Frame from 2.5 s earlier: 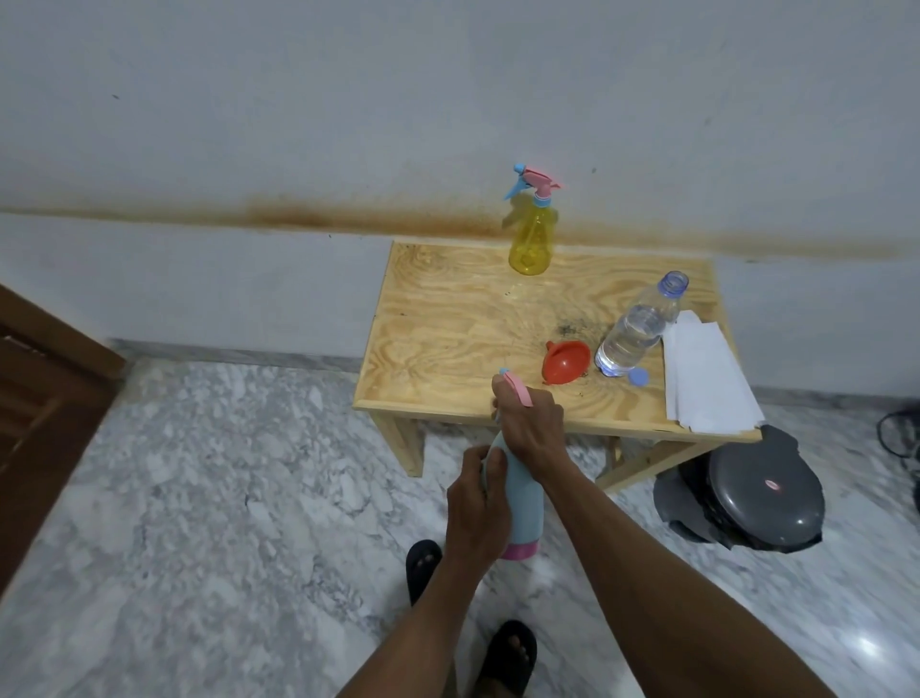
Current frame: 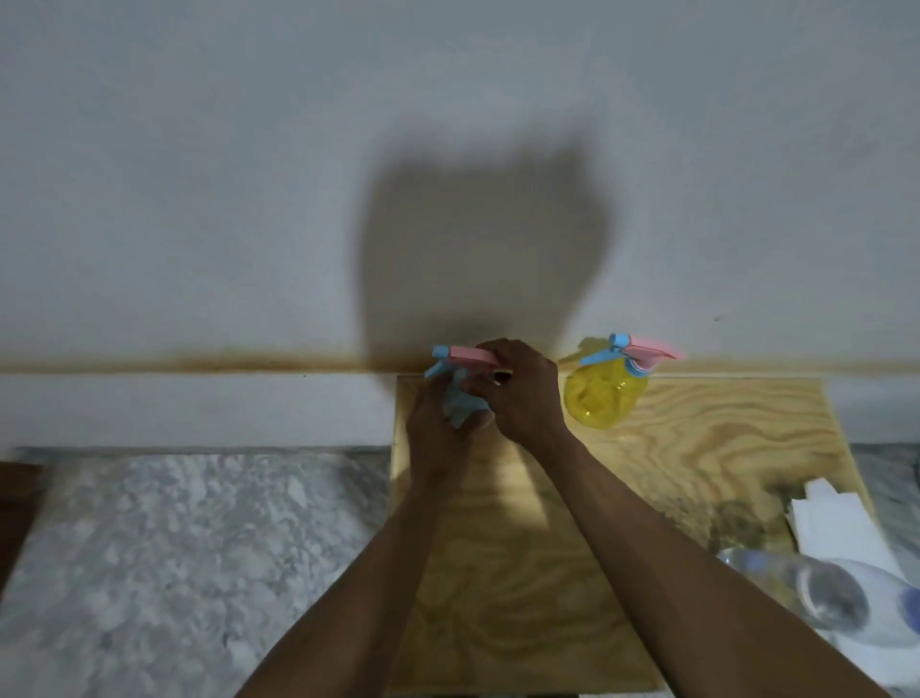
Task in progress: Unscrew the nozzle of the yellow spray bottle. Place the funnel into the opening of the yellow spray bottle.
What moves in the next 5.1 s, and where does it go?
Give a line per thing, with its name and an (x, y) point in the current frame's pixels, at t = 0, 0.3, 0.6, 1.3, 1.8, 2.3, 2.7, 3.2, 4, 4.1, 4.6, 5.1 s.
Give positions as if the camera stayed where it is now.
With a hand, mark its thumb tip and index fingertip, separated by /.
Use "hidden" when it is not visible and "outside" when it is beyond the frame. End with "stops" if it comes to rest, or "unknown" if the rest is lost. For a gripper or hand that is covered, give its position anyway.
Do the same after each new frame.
blue spray bottle: (461, 399) (461, 393) (461, 391) (477, 388) stops
yellow spray bottle: (601, 393) (601, 393) (601, 393) (601, 393) (588, 397) (594, 488) (591, 680) outside outside outside (594, 686) outside
pink and blue spray nozzle with tube: (637, 353) (637, 353) (637, 353) (637, 353) (640, 344) (674, 401) (684, 622) outside outside outside outside outside
right hand: (468, 381)/(474, 356) (469, 379)/(477, 353) (467, 379)/(481, 352) (627, 398)/(671, 379) (638, 361)/(643, 359) (663, 428)/(650, 431) (678, 655)/(654, 627) outside outside outside/(765, 679) outside/(729, 659) outside

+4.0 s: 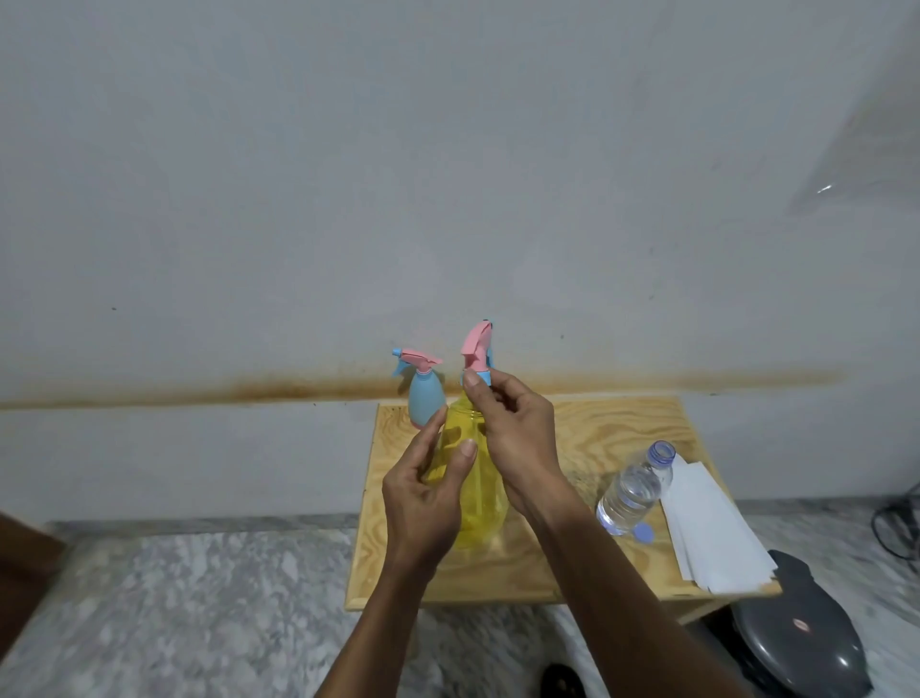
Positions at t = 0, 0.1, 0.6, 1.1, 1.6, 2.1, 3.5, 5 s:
yellow spray bottle: (470, 478) (468, 476) (458, 476) (427, 524) (444, 510) (457, 522) (457, 522) (457, 536)
pink and blue spray nozzle with tube: (479, 350) (477, 348) (461, 350) (558, 324) (506, 452) (494, 469) stops
red funnel: (566, 519) (566, 519) (566, 519) (566, 519) (566, 519) (566, 519) (547, 484) (455, 480)
left hand: (472, 442)/(442, 404) (476, 448)/(440, 405) (463, 461)/(434, 420) (436, 508)/(400, 468) (459, 495)/(429, 466) (471, 515)/(449, 471) (473, 511)/(451, 482) (473, 518)/(451, 503)
right hand: (468, 376)/(464, 373) (471, 374)/(469, 364) (474, 370)/(465, 371) (565, 348)/(556, 345) (509, 465)/(514, 470) (502, 483)/(508, 483) (565, 499)/(566, 505) (498, 496)/(490, 475)

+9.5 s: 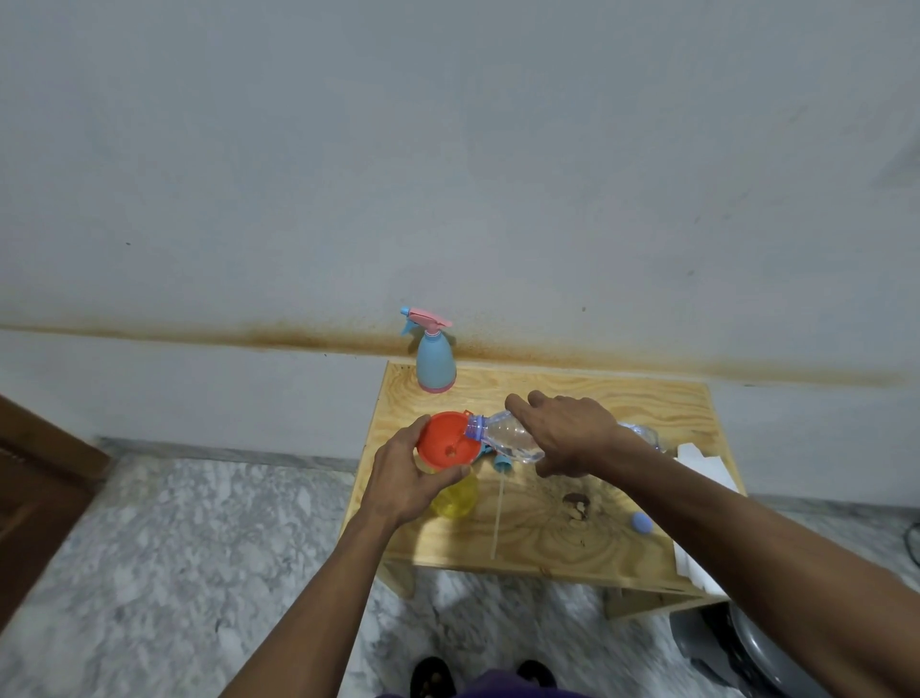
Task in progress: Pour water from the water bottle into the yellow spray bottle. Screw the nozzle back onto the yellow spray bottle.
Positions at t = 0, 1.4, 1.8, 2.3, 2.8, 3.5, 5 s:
yellow spray bottle: (454, 495) (454, 495) (454, 495) (454, 495) (454, 495) (454, 495) (435, 481)
pink and blue spray nozzle with tube: (500, 461) (500, 461) (500, 461) (500, 461) (500, 461) (500, 461) (514, 380)
red funnel: (448, 440) (447, 439) (443, 442) (523, 423) (555, 481) (551, 483) (543, 488)
clear plastic water bottle: (552, 438) (622, 470) (621, 471) (629, 470) (634, 462) (636, 460) (630, 475)
left hand: (470, 468)/(428, 411) (468, 465)/(431, 410) (464, 469)/(423, 413) (556, 439)/(506, 396) (585, 475)/(564, 480) (585, 476)/(535, 459) (454, 478)/(421, 444)
right hand: (538, 462)/(513, 398) (599, 469)/(641, 453) (601, 469)/(643, 452) (606, 478)/(646, 457) (613, 480)/(648, 453) (610, 483)/(647, 453) (505, 392)/(505, 410)

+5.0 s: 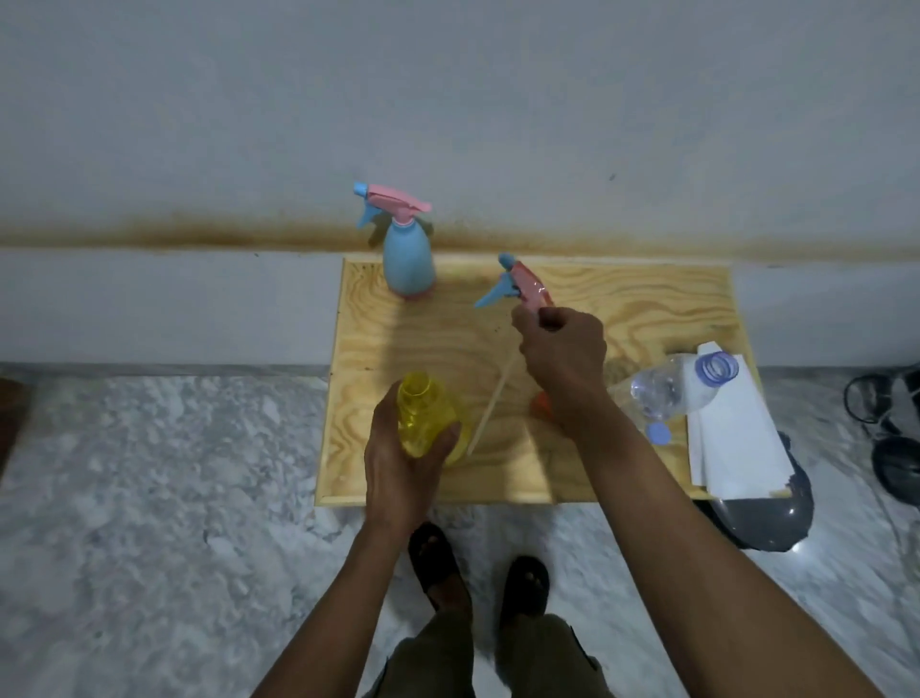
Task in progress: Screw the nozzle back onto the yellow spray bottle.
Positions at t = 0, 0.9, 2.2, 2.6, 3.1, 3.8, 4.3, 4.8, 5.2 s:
yellow spray bottle: (428, 420) (579, 546) (573, 562) (600, 522) (584, 520) (556, 544) (561, 582) (546, 597) (552, 639)
pink and blue spray nozzle with tube: (526, 285) outside (697, 296) (748, 225) (743, 226) (642, 279) (666, 288) (668, 335) (706, 444)
left hand: (456, 423)/(406, 381) (659, 604)/(550, 494) (644, 597)/(573, 476) (664, 544)/(593, 418) (664, 538)/(561, 382) (599, 556)/(516, 402) (612, 610)/(542, 479) (620, 651)/(542, 496) (591, 657)/(548, 527)
right hand: (518, 305)/(517, 328) outside (660, 458)/(677, 384) (742, 379)/(668, 331) (682, 386)/(672, 316) (664, 411)/(604, 360) (664, 456)/(640, 371) (638, 469)/(622, 431) (638, 491)/(638, 451)

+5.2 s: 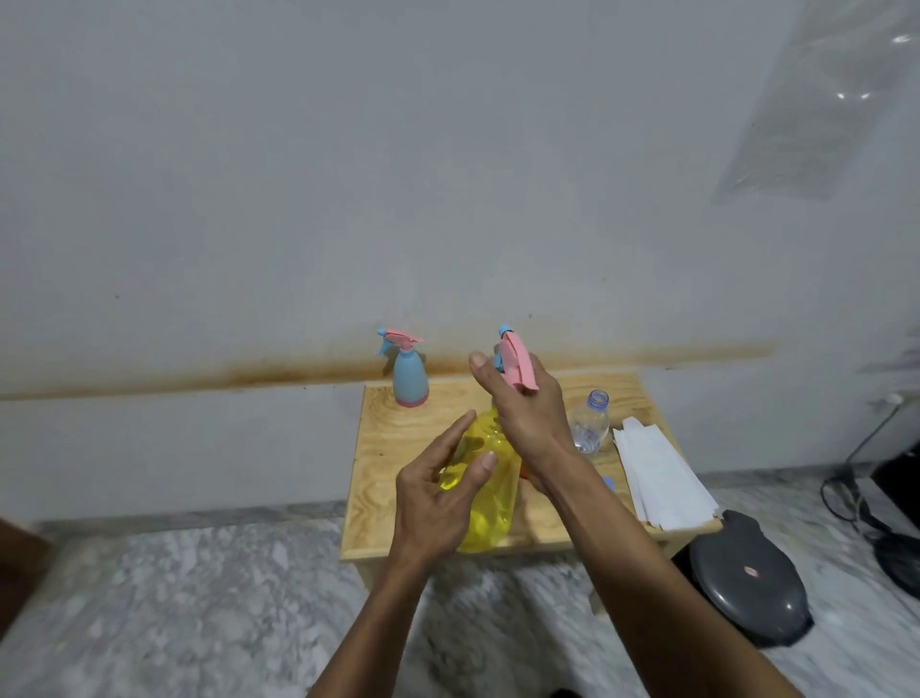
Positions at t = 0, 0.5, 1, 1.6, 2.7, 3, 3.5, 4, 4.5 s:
yellow spray bottle: (483, 479) (515, 572) (524, 649) (514, 634) (494, 638) (524, 634) (546, 630) (511, 493) (480, 376)
pink and blue spray nozzle with tube: (515, 360) (524, 447) (518, 517) (514, 507) (478, 510) (517, 506) (540, 501) (509, 405) (476, 334)
left hand: (490, 455)/(470, 412) (490, 522)/(507, 541) (484, 595)/(499, 617) (498, 588)/(484, 564) (477, 596)/(457, 577) (505, 592)/(492, 567) (533, 590)/(516, 562) (518, 480)/(490, 462) (493, 384)/(471, 369)
right hand: (478, 354)/(489, 359) (513, 426)/(498, 464) (504, 493)/(491, 538) (499, 486)/(488, 524) (455, 493)/(452, 534) (502, 484)/(502, 518) (525, 484)/(517, 519) (495, 401)/(498, 421) (477, 346)/(483, 338)

